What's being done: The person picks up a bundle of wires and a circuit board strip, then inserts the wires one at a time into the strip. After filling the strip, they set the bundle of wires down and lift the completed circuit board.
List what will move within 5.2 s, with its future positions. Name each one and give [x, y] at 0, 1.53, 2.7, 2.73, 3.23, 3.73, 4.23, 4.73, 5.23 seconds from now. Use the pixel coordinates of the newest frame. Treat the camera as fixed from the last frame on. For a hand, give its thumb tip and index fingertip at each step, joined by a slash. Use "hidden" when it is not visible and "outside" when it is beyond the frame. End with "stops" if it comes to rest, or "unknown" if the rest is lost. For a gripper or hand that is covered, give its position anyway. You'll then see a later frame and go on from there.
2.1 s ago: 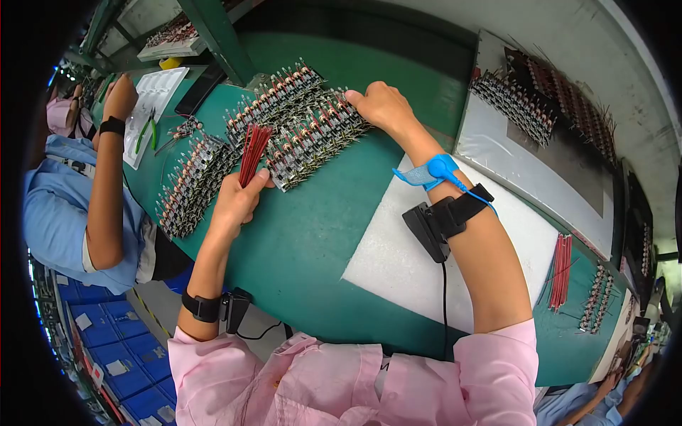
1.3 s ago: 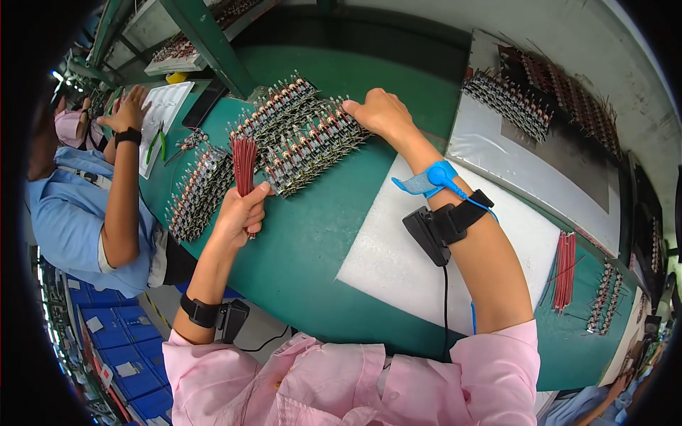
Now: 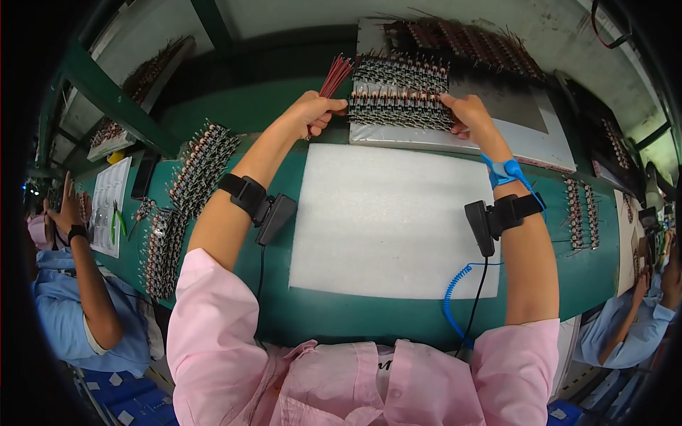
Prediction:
bundle of red and black wires: [332, 85] [363, 281] [388, 172] [386, 171] [419, 190] [434, 209] [450, 278] [442, 234] [407, 221]
stack of circuit board strips: [399, 110] [398, 125] stops
black circuit board strip: hidden [380, 224] [368, 233] stops
single red and black wire: hidden hidden [405, 206] [404, 207] [465, 200] [466, 201] [492, 259] [471, 235] [464, 225]
left hand: [348, 104]/[341, 114] [380, 312]/[387, 301] [408, 174]/[436, 191] [406, 172]/[433, 190] [427, 223]/[417, 234] [421, 237]/[414, 237] [416, 274]/[415, 266] [420, 258]/[412, 257] [409, 242]/[389, 258]
right hand: [443, 94]/[453, 115] [375, 165]/[368, 164] [413, 221]/[418, 226] [416, 221]/[421, 226] [451, 213]/[438, 219] [435, 232]/[432, 233] [437, 279]/[445, 267] [440, 261]/[444, 260] [431, 261]/[436, 260]

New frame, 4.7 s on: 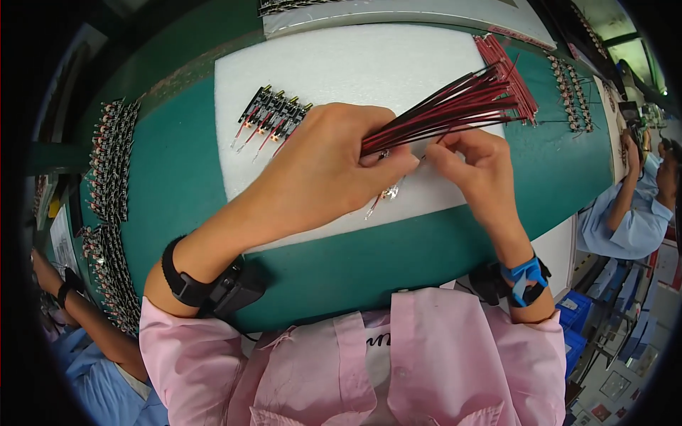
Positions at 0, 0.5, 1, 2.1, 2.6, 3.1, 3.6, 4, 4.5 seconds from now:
bundle of red and black wires: [432, 117] [374, 108] [370, 101] [376, 102] [315, 72] [384, 62] [398, 65] [424, 86] [450, 156]
single red and black wire: [474, 112] [458, 103] [467, 114] [472, 132] [402, 223] [410, 217] stops
single red and black wire: hidden hidden hidden hidden hidden [408, 116] [471, 68] [461, 58] [479, 93]
left hand: [408, 160]/[395, 162] [387, 138]/[361, 171] [381, 134]/[356, 169] [389, 135]/[369, 167] [343, 58]/[355, 100] [418, 64]/[444, 92] [410, 107]/[398, 123] [404, 131]/[396, 134] [386, 157]/[388, 147]
right hand: [433, 159]/[437, 157] [418, 162]/[424, 159] [421, 162]/[425, 159] [421, 164]/[422, 157] [428, 177]/[421, 162] [418, 138]/[417, 146] [437, 93]/[429, 102] [420, 115]/[415, 121] [422, 156]/[420, 148]

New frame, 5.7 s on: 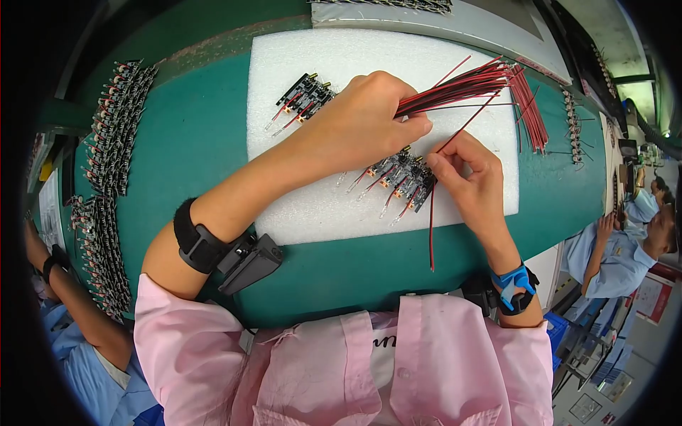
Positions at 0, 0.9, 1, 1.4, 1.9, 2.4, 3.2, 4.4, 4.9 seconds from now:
bundle of red and black wires: [445, 94] [450, 99] [451, 98] [451, 97] [452, 99] [451, 100] [407, 46] [256, 6] [450, 83]
single red and black wire: [472, 117] [490, 131] [489, 132] [489, 132] [489, 126] [486, 134] [396, 241] stops
single red and black wire: hidden hidden hidden hidden hidden hidden [430, 37] [490, 110] [500, 83]
left hand: [423, 124]/[398, 134] [430, 128]/[407, 130] [431, 128]/[407, 131] [432, 128]/[408, 130] [432, 128]/[405, 130] [431, 130]/[406, 131] [434, 44]/[455, 77] [294, 8]/[279, 45] [452, 125]/[432, 126]
right hand: [432, 161]/[439, 163] [433, 162]/[438, 165] [433, 161]/[438, 164] [434, 162]/[440, 165] [434, 163]/[438, 166] [433, 166]/[439, 165] [438, 119]/[439, 127] [471, 130]/[474, 134] [463, 115]/[463, 126]

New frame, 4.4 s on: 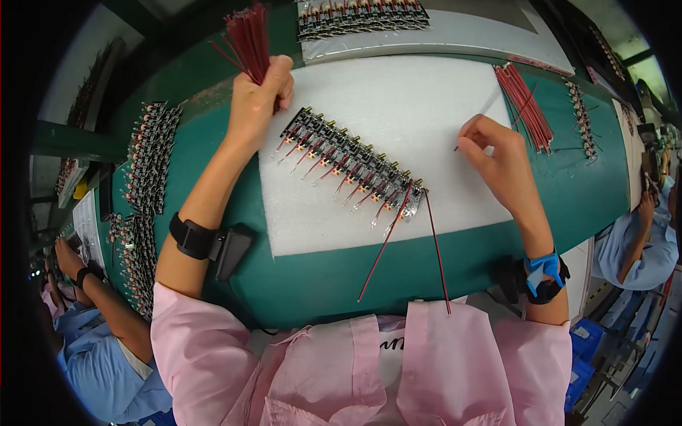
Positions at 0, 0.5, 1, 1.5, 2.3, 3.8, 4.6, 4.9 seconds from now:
bundle of red and black wires: [254, 55] [425, 99] [431, 110] [448, 126] [394, 87] [406, 89] stops
single red and black wire: [480, 117] [475, 89] [470, 91] [487, 110] [455, 108] [472, 127] [447, 104] [446, 106]
left hand: [285, 53]/[280, 85] [430, 138]/[417, 141] [420, 143]/[408, 152] [417, 158]/[410, 153] [404, 125]/[384, 139] stops
right hand: [464, 139]/[467, 142] [443, 126]/[446, 137] [435, 134]/[437, 142] [434, 157]/[433, 152] [418, 163]/[425, 168] stops

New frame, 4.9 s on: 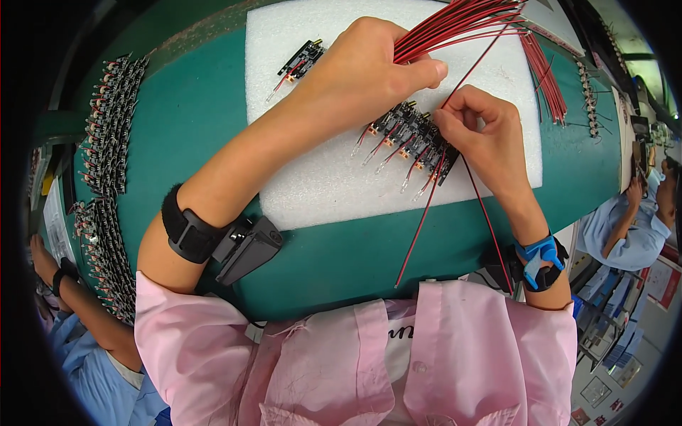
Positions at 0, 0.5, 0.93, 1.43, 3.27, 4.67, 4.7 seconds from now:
single red and black wire: [480, 59] [488, 63] [495, 68] [501, 73] [511, 89] [479, 60] [480, 58]

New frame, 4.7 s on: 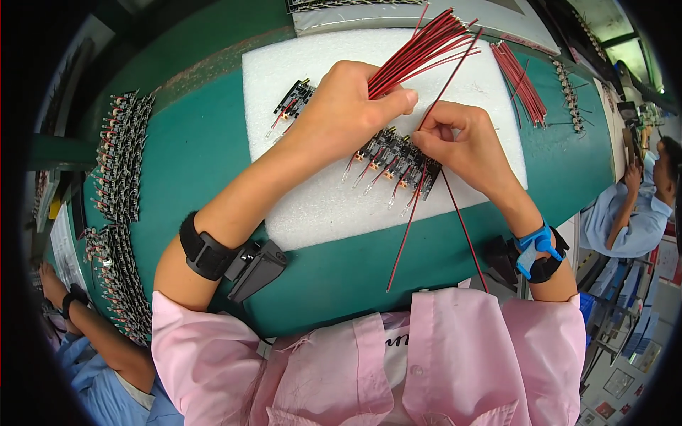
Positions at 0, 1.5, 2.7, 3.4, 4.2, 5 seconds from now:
bundle of red and black wires: [408, 60] [412, 59] [419, 58] [423, 58] [424, 242] [420, 228]
single red and black wire: [452, 78] [482, 97] [486, 110] [483, 117] [487, 143] [500, 125]
left hand: [417, 100]/[398, 109] [417, 98]/[390, 111] [418, 102]/[401, 107] [415, 98]/[397, 108] [382, 204]/[378, 193] [369, 193]/[366, 177]
right hand: [421, 140]/[430, 143] [423, 140]/[428, 143] [424, 140]/[432, 144] [424, 139]/[430, 142] [425, 152]/[425, 150] [435, 150]/[437, 147]

